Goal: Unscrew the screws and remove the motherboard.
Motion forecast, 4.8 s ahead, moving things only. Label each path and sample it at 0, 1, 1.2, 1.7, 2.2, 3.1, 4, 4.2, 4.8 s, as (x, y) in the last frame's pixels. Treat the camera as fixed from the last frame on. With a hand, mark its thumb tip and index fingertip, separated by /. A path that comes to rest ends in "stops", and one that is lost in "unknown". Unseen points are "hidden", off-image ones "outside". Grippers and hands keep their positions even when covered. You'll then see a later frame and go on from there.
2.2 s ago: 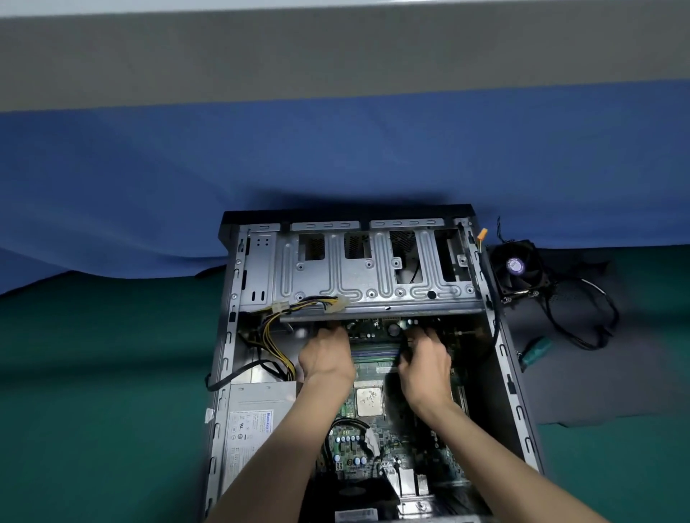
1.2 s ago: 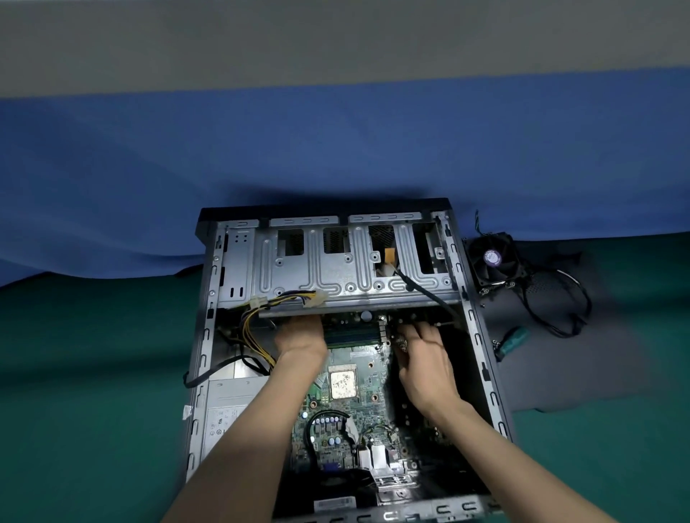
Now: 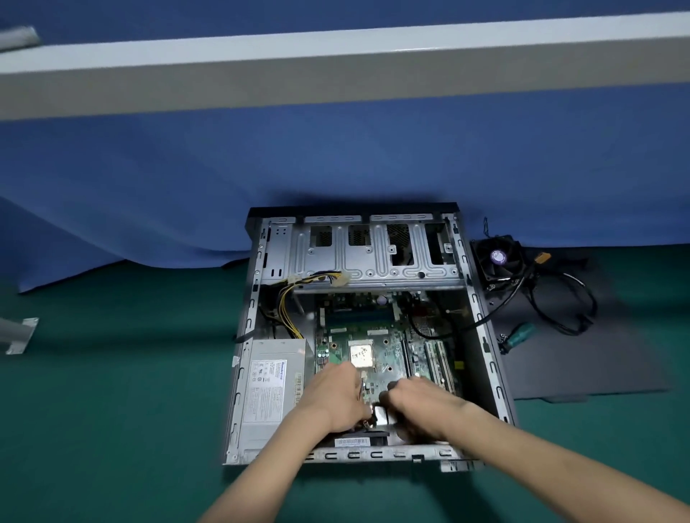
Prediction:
green motherboard: (379, 361) (377, 336) (377, 327) (378, 330) (364, 341) (514, 254) (670, 308) (641, 318) (604, 321)
left hand: (365, 408)/(353, 405) (370, 390)/(354, 348) (310, 389)/(339, 338) (295, 372)/(317, 344) (259, 393)/(292, 361) (412, 213)/(377, 221) (514, 344)/(497, 302) (510, 331)/(493, 303) (508, 333)/(490, 301)
right hand: (394, 407)/(390, 409) (394, 362)/(385, 340) (399, 346)/(391, 336) (387, 362)/(395, 329) (365, 376)/(376, 347) (584, 262)/(625, 244) (679, 362)/outside (652, 376)/(662, 344) (642, 390)/(625, 368)

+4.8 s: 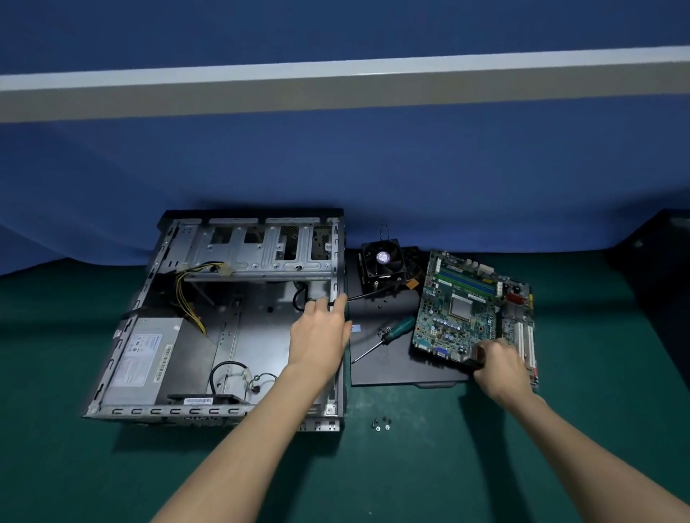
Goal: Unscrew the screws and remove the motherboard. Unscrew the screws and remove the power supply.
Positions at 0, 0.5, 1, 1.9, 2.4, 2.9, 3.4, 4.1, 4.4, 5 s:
silver power supply: (146, 361) (146, 361) (149, 354) (154, 355) (163, 339) (149, 339) (175, 342) (183, 341) (204, 340) (229, 346)
left hand: (348, 314)/(341, 287) (270, 332)/(279, 300) (134, 391)/(150, 344) (70, 389)/(135, 358) (96, 382)/(138, 355) (131, 391)/(147, 335) (144, 391)/(194, 309) (160, 368)/(190, 293) (191, 359)/(208, 285) (201, 342)/(210, 311)
right hand: (487, 373)/(479, 354) (343, 298)/(339, 288) (115, 447)/(168, 341) (190, 417)/(183, 357) (185, 419)/(182, 356) (163, 379)/(208, 360) (247, 355)/(255, 385) (249, 360)/(253, 391) (251, 355)/(258, 361) (251, 383)/(265, 307)

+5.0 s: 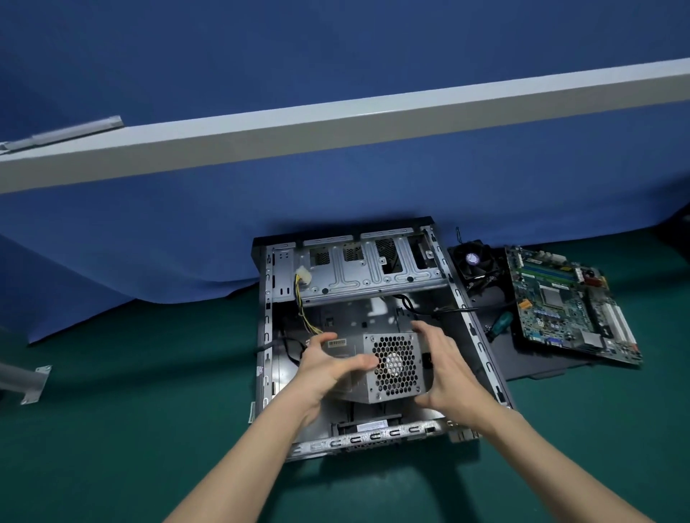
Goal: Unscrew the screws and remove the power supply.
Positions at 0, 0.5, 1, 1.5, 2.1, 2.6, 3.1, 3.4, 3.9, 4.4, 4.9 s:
silver power supply: (372, 367) (371, 355) (368, 350) (383, 344) (378, 345) (380, 345) (379, 345) (370, 347) (367, 348) (373, 348) (364, 347)
green-handled screwdriver: (498, 327) (498, 327) (498, 327) (498, 327) (487, 348) (512, 332) (445, 319) (396, 328) (383, 326) (361, 311) (334, 285)
left hand: (384, 365)/(344, 334) (353, 359)/(337, 338) (339, 343)/(323, 324) (385, 342)/(379, 320) (392, 338)/(380, 324) (399, 335)/(382, 326) (361, 341)/(331, 316) (346, 344)/(324, 319) (347, 343)/(328, 322) (353, 339)/(337, 306) (336, 318)/(346, 299)
right hand: (413, 399)/(409, 322) (403, 377)/(388, 314) (386, 382)/(385, 311) (511, 324)/(511, 328) (502, 334)/(482, 317) (521, 339)/(507, 320) (439, 325)/(425, 308) (384, 333)/(383, 331) (372, 327)/(374, 326) (357, 309)/(346, 305) (323, 298)/(325, 282)

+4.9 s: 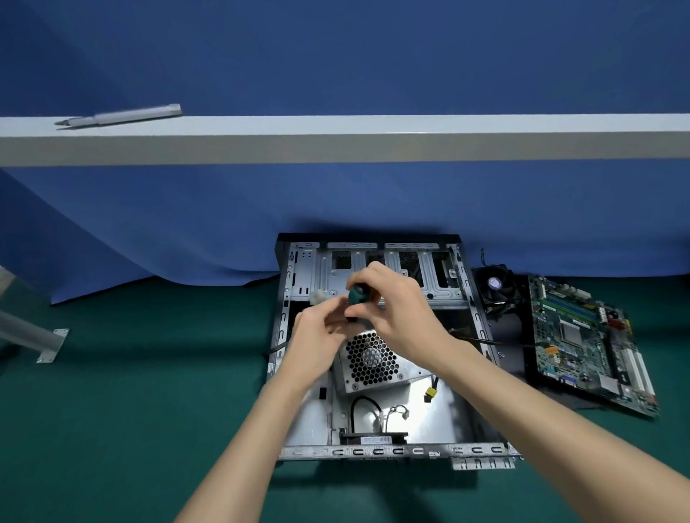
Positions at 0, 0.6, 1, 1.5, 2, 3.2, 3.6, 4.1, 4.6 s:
silver power supply: (379, 361) (380, 362) (379, 362) (381, 362) (381, 363) (374, 365) (378, 359) (390, 355) (393, 351)
green-handled screwdriver: (359, 295) (349, 293) (348, 301) (366, 298) (358, 300) (359, 311) (381, 307) (441, 292) (525, 346)
small silver screw: hidden hidden hidden hidden hidden hidden hidden (356, 328) (463, 320)
left hand: (355, 327)/(368, 310) (356, 319)/(362, 312) (362, 324)/(360, 315) (367, 319)/(353, 315) (371, 325)/(354, 316) (360, 329)/(370, 310) (340, 342)/(345, 324) (368, 325)/(359, 322) (486, 332)/(460, 319)
right hand: (347, 307)/(350, 291) (340, 307)/(333, 276) (335, 316)/(332, 283) (368, 296)/(354, 271) (368, 305)/(347, 275) (371, 315)/(346, 292) (389, 305)/(376, 284) (440, 268)/(433, 257) (470, 315)/(476, 327)

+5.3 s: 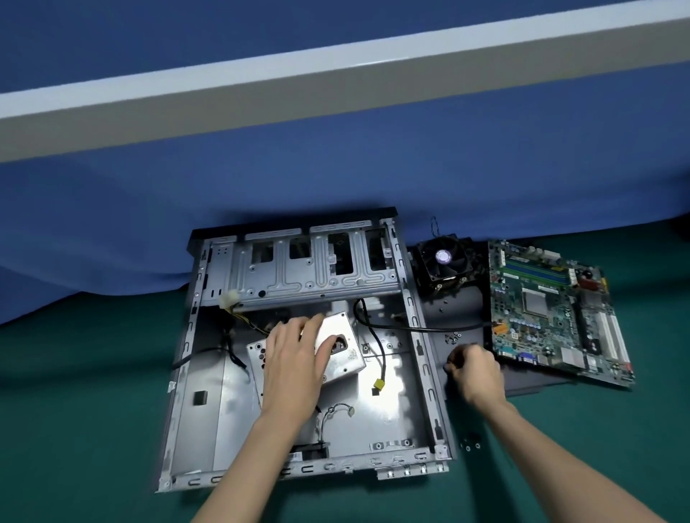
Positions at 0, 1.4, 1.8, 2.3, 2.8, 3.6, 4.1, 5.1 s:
silver power supply: (307, 358) (296, 363) (295, 363) (290, 365) (272, 369) (267, 368) (268, 366) (272, 364)
green-handled screwdriver: (457, 362) (347, 311) (339, 314) (303, 297) (294, 287) stops
left hand: (329, 340)/(319, 318) (278, 347)/(274, 325) (278, 346)/(274, 325) (292, 334)/(288, 299) (313, 305)/(290, 306) (314, 309)/(310, 297) (304, 307)/(302, 299) (313, 309)/(309, 290)
right hand: (450, 365)/(452, 364) (350, 296)/(359, 300) (337, 301)/(347, 303) (300, 294)/(294, 280) (297, 288)/(277, 260) (309, 287)/(281, 258) (278, 288)/(264, 262) (283, 282)/(272, 254)

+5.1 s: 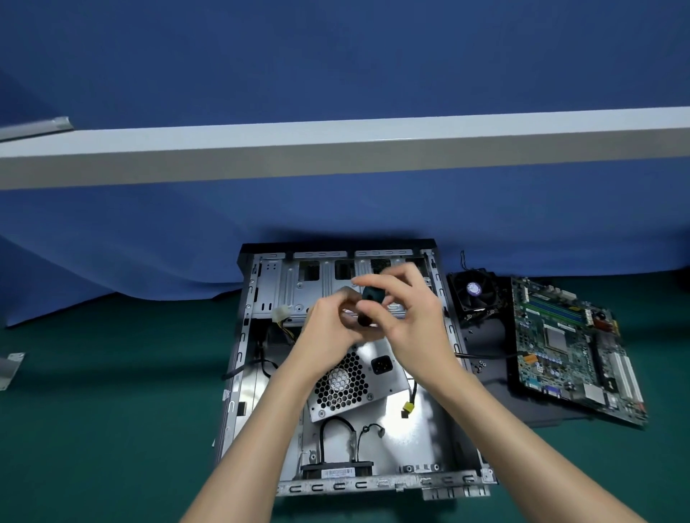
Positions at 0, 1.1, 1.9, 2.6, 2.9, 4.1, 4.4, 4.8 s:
green-handled screwdriver: (370, 304) (370, 299) (376, 302) (374, 299) (375, 301) (413, 363) (416, 375) (550, 384)
small silver screw: hidden hidden (357, 346) (357, 346) (357, 346) (384, 328) (391, 323) hidden
left hand: (374, 330)/(373, 312) (377, 330)/(369, 315) (354, 344)/(358, 343) (358, 345)/(354, 344) (360, 343)/(354, 340) (359, 332)/(355, 329) (386, 318)/(385, 324) (384, 323)/(383, 317)
right hand: (359, 303)/(353, 277) (363, 299)/(358, 272) (359, 305)/(362, 279) (376, 298)/(372, 264) (373, 300)/(368, 272) (385, 356)/(388, 357) (386, 329)/(380, 340) (501, 353)/(509, 358)

